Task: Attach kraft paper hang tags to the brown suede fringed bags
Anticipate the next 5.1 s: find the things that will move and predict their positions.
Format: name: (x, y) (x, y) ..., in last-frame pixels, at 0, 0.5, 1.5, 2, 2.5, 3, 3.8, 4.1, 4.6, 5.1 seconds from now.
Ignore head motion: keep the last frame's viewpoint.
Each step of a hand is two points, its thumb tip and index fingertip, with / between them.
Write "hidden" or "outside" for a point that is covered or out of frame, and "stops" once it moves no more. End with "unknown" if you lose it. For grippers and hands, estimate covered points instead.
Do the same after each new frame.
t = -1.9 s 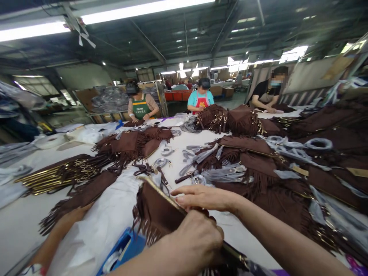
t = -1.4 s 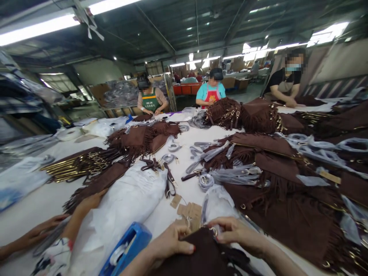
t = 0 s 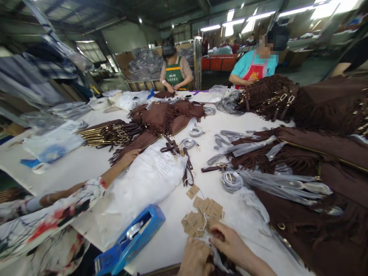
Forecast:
brown suede fringed bag: (193, 270) (195, 264) (199, 254) outside outside outside outside outside outside outside
kraft paper hang tag: (193, 192) (189, 192) (212, 227) (217, 229) (224, 239) (221, 239) stops
left hand: (212, 271)/(209, 258) (212, 243)/(210, 239) (213, 215)/(216, 219) (204, 245)/(205, 235) (206, 254)/(211, 254) (210, 255)/(213, 254) (209, 257)/(214, 254) (208, 252)/(214, 255) (205, 251)/(210, 256) (206, 259)/(210, 265)
right hand: (213, 239)/(210, 237) (193, 193)/(187, 192) (219, 242)/(216, 224) (228, 234)/(228, 242) (221, 249)/(222, 258) (218, 251)/(219, 260) (217, 241)/(219, 252) (216, 245)/(218, 256) (217, 258)/(212, 251) (214, 262)/(209, 262)

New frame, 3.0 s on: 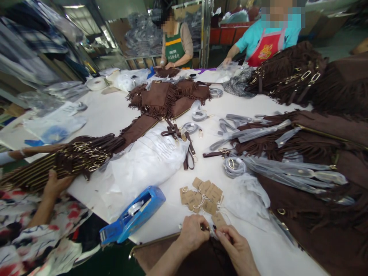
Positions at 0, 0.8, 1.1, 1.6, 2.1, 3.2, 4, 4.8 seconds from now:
brown suede fringed bag: (184, 258) (181, 259) (181, 258) (179, 257) (177, 256) (177, 261) (176, 258) (176, 258)
left hand: (208, 233)/(210, 232) (206, 234)/(211, 232) (206, 230)/(211, 233) (203, 229)/(208, 233) (203, 237)/(207, 241) (204, 230)/(204, 237) (193, 217)/(196, 223) (193, 216)/(195, 223)
right hand: (216, 231)/(216, 238) (215, 222)/(217, 231) (214, 225)/(216, 234) (214, 236)/(209, 230) (212, 239)/(206, 238) (213, 249)/(208, 241) (206, 230)/(205, 241) (202, 228)/(207, 240)

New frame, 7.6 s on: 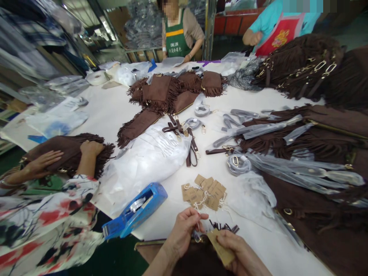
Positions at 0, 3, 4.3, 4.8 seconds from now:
brown suede fringed bag: (335, 125) outside (193, 214) (216, 240)
right hand: (216, 236)/(216, 240) (350, 133)/(345, 126) (216, 194)/(213, 187) (227, 187)/(224, 185)

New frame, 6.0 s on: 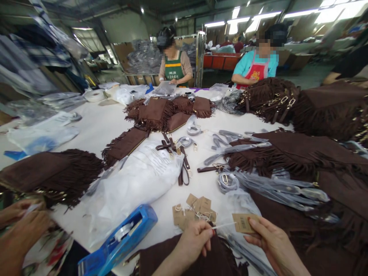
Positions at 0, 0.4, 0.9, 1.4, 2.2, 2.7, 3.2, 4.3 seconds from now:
brown suede fringed bag: (193, 259) (193, 259) (183, 258) (188, 272) (181, 275) (181, 274) (181, 275) outside
kraft paper hang tag: (244, 223) (229, 241) (231, 252) (235, 266) (232, 267) hidden hidden hidden
left hand: (213, 230)/(212, 237) (204, 245)/(205, 251) (205, 241)/(206, 232) (216, 256)/(216, 250) (219, 264)/(220, 256) (219, 262)/(220, 254) (219, 262)/(221, 253) (221, 251)/(218, 259)
right hand: (246, 218)/(241, 217) (234, 238)/(233, 225) unknown

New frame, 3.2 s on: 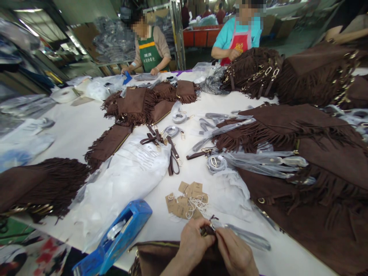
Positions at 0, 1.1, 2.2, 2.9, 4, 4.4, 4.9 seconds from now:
brown suede fringed bag: (175, 258) (177, 260) (179, 260) (178, 260) (179, 265) (181, 264) (183, 263)
left hand: (212, 238)/(213, 230) (212, 229)/(210, 236) (215, 243)/(218, 245) (216, 246)/(218, 247) (215, 245)/(217, 250) (212, 245)/(214, 250) (201, 224)/(203, 233)
right hand: (222, 238)/(214, 230) (222, 244)/(215, 238) (225, 242)/(218, 239) (226, 248)/(216, 240) (225, 250)/(218, 252) (225, 250)/(219, 249) (225, 236)/(217, 235)

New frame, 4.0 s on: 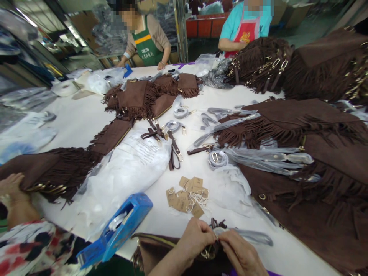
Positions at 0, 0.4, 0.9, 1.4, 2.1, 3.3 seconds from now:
kraft paper hang tag: hidden hidden (230, 245) (232, 245) (232, 246) (222, 241)
left hand: (215, 239)/(217, 243) (211, 239)/(213, 243) (200, 218)/(203, 226) (195, 212)/(197, 218) (198, 214)/(199, 220) (207, 220)/(208, 221)
right hand: (224, 243)/(217, 245) (224, 244)/(219, 243) (224, 230)/(217, 229) (216, 227)/(213, 231) (214, 226)/(214, 231) (227, 242)/(228, 237)

